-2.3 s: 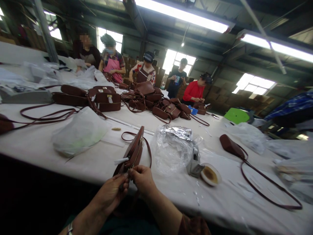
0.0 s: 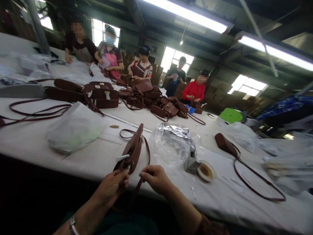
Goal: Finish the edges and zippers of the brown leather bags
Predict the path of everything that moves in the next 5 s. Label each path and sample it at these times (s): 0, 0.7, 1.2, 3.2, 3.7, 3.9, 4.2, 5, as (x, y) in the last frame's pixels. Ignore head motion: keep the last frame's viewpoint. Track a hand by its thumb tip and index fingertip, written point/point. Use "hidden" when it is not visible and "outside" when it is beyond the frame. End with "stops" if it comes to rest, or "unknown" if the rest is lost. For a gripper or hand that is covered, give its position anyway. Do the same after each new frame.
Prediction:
brown leather shoulder bag: (131, 154) (129, 152) (129, 152) (131, 153) (126, 155) (115, 156) (123, 158) (131, 154)
right hand: (141, 174)/(140, 179) (130, 169)/(133, 173) (129, 169)/(130, 170) (128, 170)/(128, 173) (121, 174)/(124, 176) unknown

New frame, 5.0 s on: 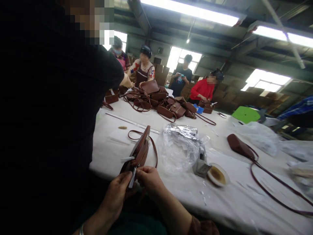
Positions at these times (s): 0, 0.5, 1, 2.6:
right hand: (135, 170)/(134, 176) (135, 170)/(136, 175) (137, 169)/(138, 175) (156, 164)/(156, 159)

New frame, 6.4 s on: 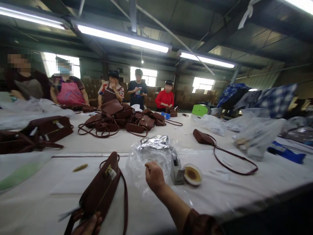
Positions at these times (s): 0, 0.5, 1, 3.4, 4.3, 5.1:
small white wrapping strip: hidden hidden (140, 188) (110, 224) (99, 233) (95, 227)
right hand: (149, 169)/(145, 169) (150, 164)/(144, 167) (143, 182)/(142, 188) (116, 221)/(113, 226) (107, 229)/outside (102, 221)/(99, 229)

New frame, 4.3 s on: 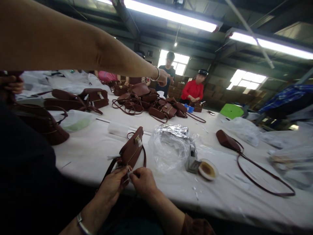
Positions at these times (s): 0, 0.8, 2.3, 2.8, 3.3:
right hand: (133, 175)/(131, 181) (131, 169)/(128, 172) unknown

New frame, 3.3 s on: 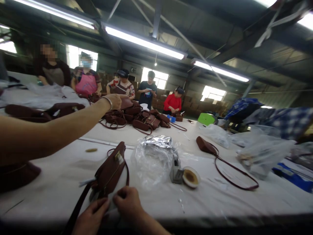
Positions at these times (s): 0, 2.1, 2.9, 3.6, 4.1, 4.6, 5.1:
small white wrapping strip: (111, 204) hidden hidden (101, 197) (101, 197) (104, 196) (103, 195)

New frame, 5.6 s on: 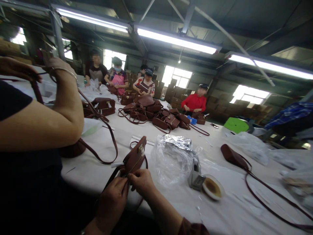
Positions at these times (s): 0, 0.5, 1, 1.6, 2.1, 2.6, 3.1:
left hand: (129, 183)/(131, 180) (128, 179)/(128, 180) (129, 179)/(129, 179) (128, 180)/(128, 178) (129, 179)/(129, 177) (129, 176)/(128, 178) (131, 179)/(129, 178)
right hand: (130, 176)/(130, 182) (131, 176)/(132, 182) (134, 175)/(132, 180) (134, 177)/(128, 175) (134, 175)/(130, 179) stops

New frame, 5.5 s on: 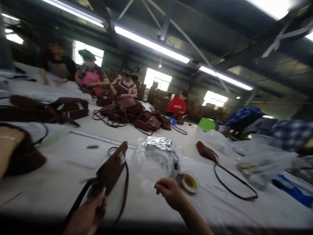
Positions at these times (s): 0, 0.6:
right hand: (156, 188)/(156, 195) (103, 194)/(103, 198)

